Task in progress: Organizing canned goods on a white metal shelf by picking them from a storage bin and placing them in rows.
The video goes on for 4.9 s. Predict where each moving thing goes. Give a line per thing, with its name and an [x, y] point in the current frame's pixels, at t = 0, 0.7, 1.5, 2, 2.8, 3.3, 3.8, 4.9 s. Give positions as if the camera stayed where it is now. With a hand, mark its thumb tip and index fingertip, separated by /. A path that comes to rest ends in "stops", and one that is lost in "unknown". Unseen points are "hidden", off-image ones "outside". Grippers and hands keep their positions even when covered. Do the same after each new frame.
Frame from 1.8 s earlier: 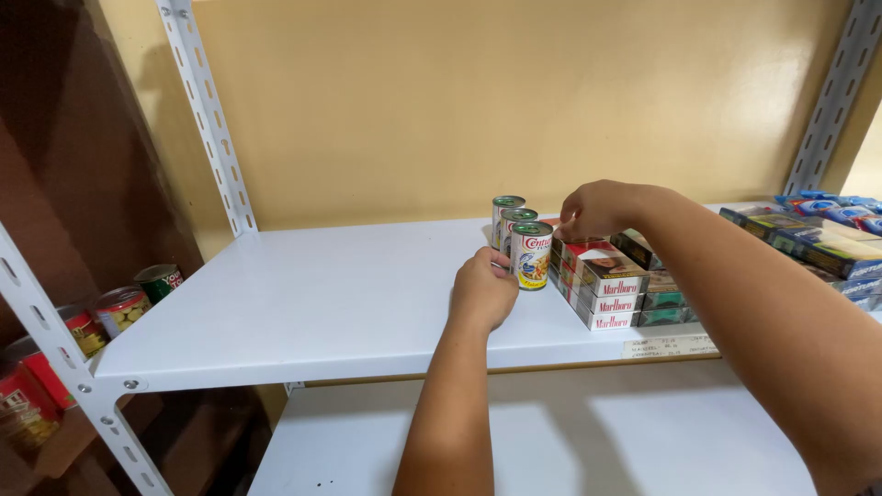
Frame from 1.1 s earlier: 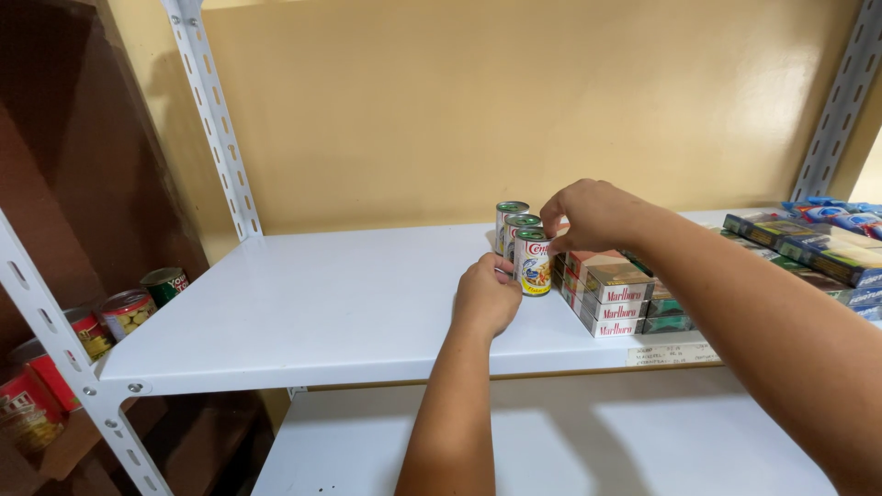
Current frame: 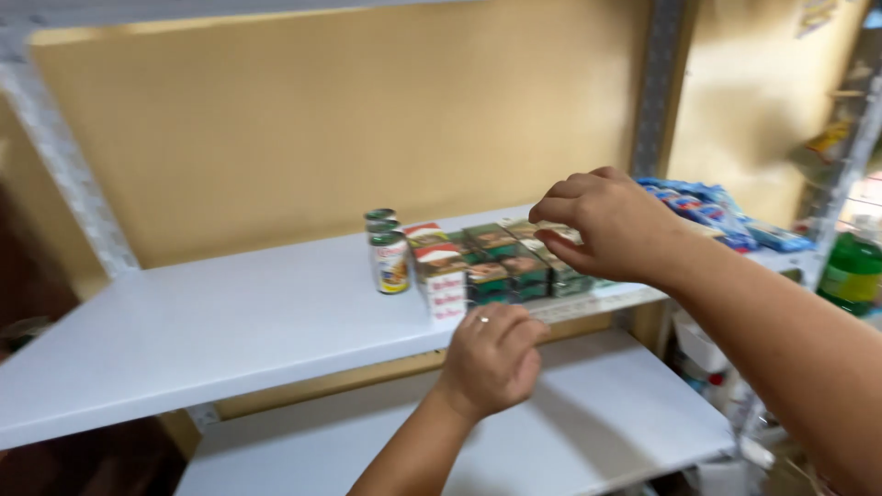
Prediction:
Century Tuna can with green lid: hidden outside outside outside outside [835, 463] [759, 464] [560, 480]
left hand: [525, 343]/[535, 325] outside outside outside outside [798, 446]/[793, 438] [715, 440]/[758, 452] [525, 466]/[568, 462]
right hand: [545, 239]/[541, 226] outside outside outside outside outside/[866, 474] outside/[794, 474] outside/[590, 486]

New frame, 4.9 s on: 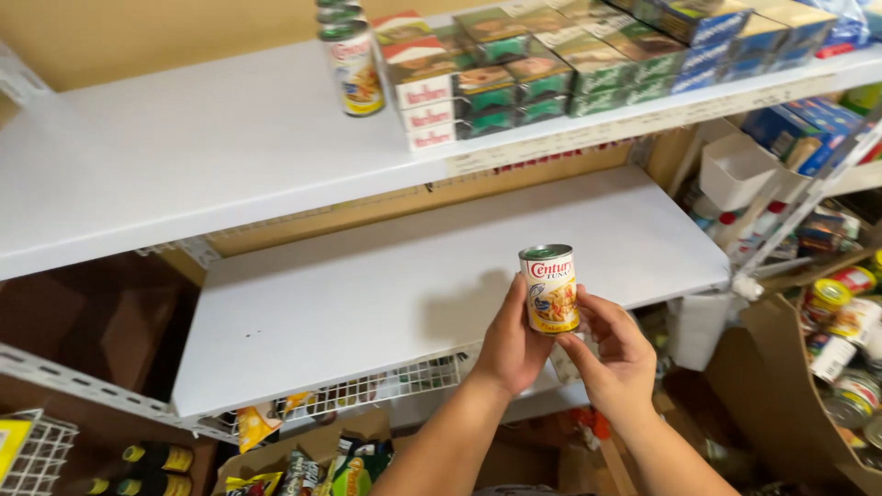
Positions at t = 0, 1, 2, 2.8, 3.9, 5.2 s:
Century Tuna can with green lid: [550, 289] [346, 99] [343, 87] stops
Century Tuna can with green lid: [343, 30] [343, 30] [343, 30] [352, 44] [355, 46] [335, 44]
Century Tuna can with green lid: hidden [342, 20] [342, 20] [342, 20] [332, 20] [302, 8]
left hand: [514, 277]/[560, 273] [362, 114]/[329, 75] [350, 119]/[316, 84] [345, 118]/[310, 84] stops
right hand: [561, 339]/[581, 294] [419, 202]/[405, 170] outside outside/[329, 11] outside/[333, 11] outside/[325, 1]

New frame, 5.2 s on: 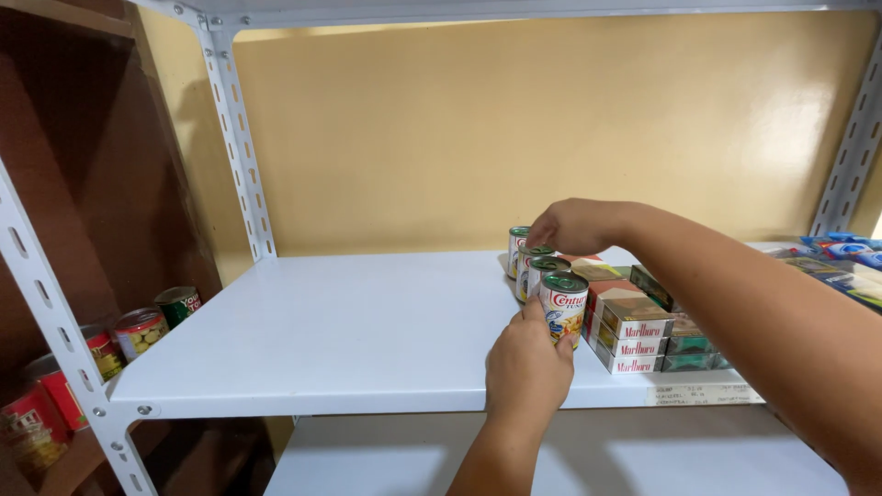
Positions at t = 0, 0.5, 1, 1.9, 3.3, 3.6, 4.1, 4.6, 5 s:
left hand: [571, 341]/[535, 304] [570, 339]/[536, 306] [572, 339]/[537, 306] [572, 340]/[537, 312] [571, 339]/[530, 301] [566, 338]/[529, 301] [561, 344]/[548, 333] [560, 343]/[550, 333] [556, 341]/[546, 326]
right hand: [564, 242]/[531, 244] [564, 258]/[529, 256] [563, 253]/[526, 257] [582, 248]/[538, 250] [572, 270]/[536, 271] [577, 273]/[551, 266] [585, 284]/[559, 281] stops

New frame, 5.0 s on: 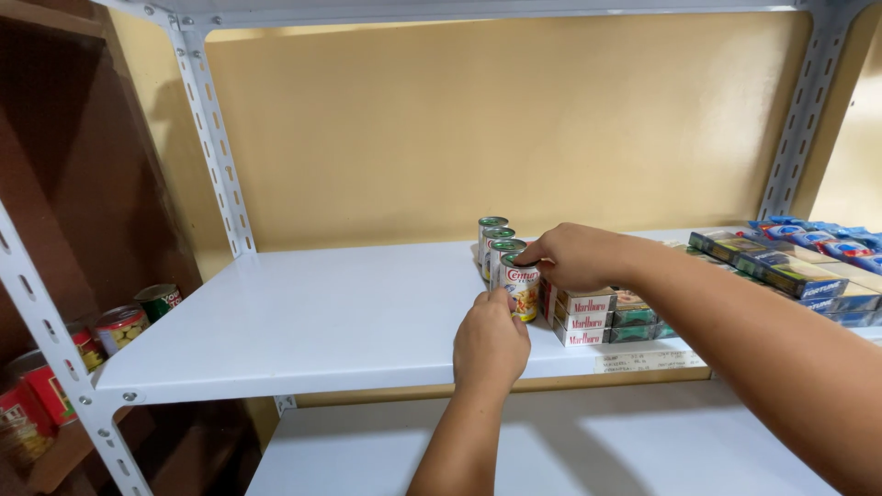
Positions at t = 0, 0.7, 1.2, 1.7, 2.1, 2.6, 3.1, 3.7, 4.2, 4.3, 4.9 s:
left hand: [517, 320]/[508, 307] [513, 320]/[512, 299] [822, 441]/[854, 432] outside outside outside outside outside outside outside outside
right hand: [545, 267]/[517, 264] [591, 266]/[548, 237] outside unknown

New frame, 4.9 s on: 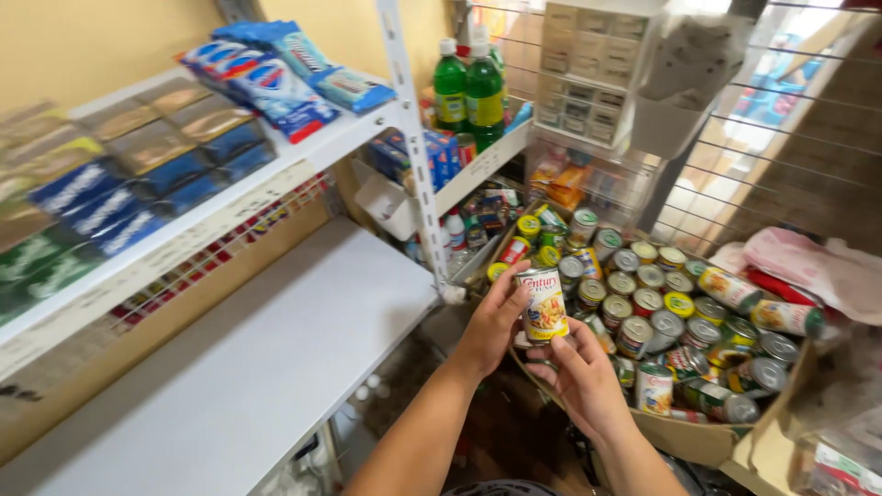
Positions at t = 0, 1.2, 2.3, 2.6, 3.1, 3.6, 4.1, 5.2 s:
Century Tuna can with green lid: [543, 304] [239, 463] outside outside outside outside outside outside
left hand: [520, 288]/[528, 264] outside/[233, 431] outside outside outside outside outside outside
right hand: [560, 339]/[549, 319] outside/[284, 448] outside outside outside outside outside outside

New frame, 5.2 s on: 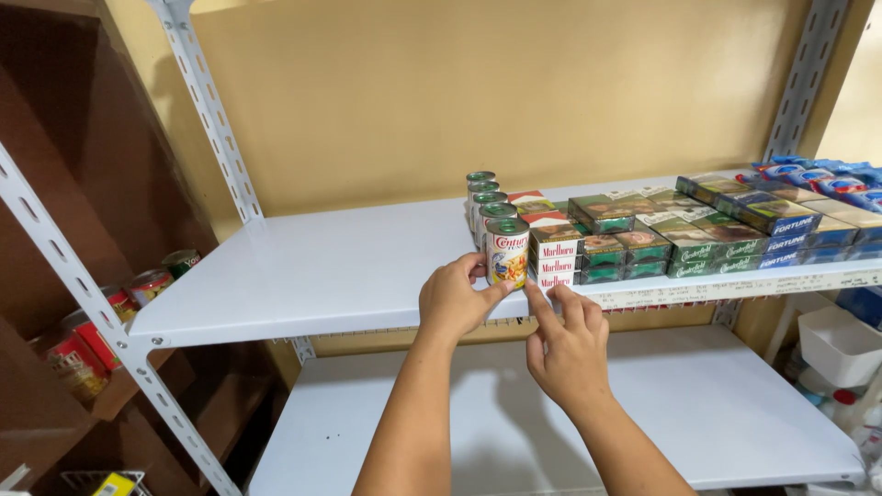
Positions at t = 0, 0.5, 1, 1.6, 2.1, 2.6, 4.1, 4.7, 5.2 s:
left hand: [513, 285]/[490, 262] [511, 282]/[490, 263] [510, 281]/[487, 265] [483, 273]/[470, 248] [462, 226]/[458, 225] [468, 180]/[478, 190] [464, 177]/[481, 200] stops
right hand: [541, 333]/[527, 284] [540, 331]/[524, 286] [540, 331]/[531, 283] [544, 329]/[537, 284] [550, 324]/[540, 294] [548, 317]/[539, 292] stops

